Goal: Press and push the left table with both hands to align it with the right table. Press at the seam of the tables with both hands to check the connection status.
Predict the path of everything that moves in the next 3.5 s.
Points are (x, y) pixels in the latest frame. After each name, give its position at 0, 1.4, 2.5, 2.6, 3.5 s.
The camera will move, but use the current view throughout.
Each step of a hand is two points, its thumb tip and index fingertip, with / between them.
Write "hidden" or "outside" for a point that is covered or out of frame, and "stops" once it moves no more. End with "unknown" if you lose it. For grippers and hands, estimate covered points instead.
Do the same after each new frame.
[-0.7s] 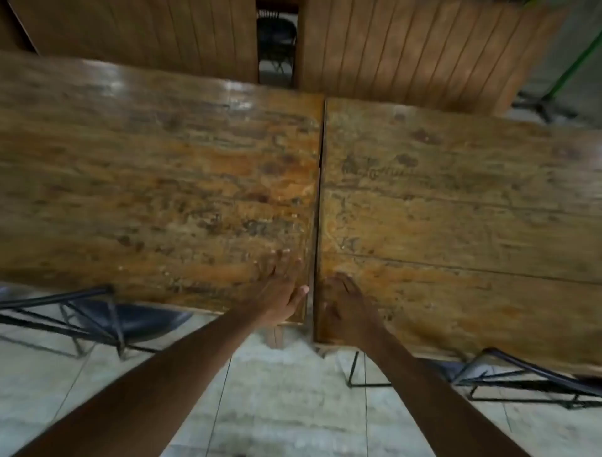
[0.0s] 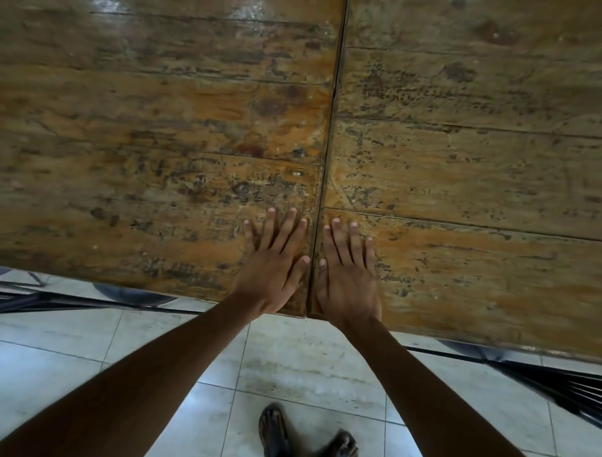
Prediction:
worn wooden table with dark stains: (150, 141) (150, 107) stops
left hand: (307, 256)/(302, 220) outside outside outside outside
right hand: (324, 259)/(333, 227) outside outside outside outside

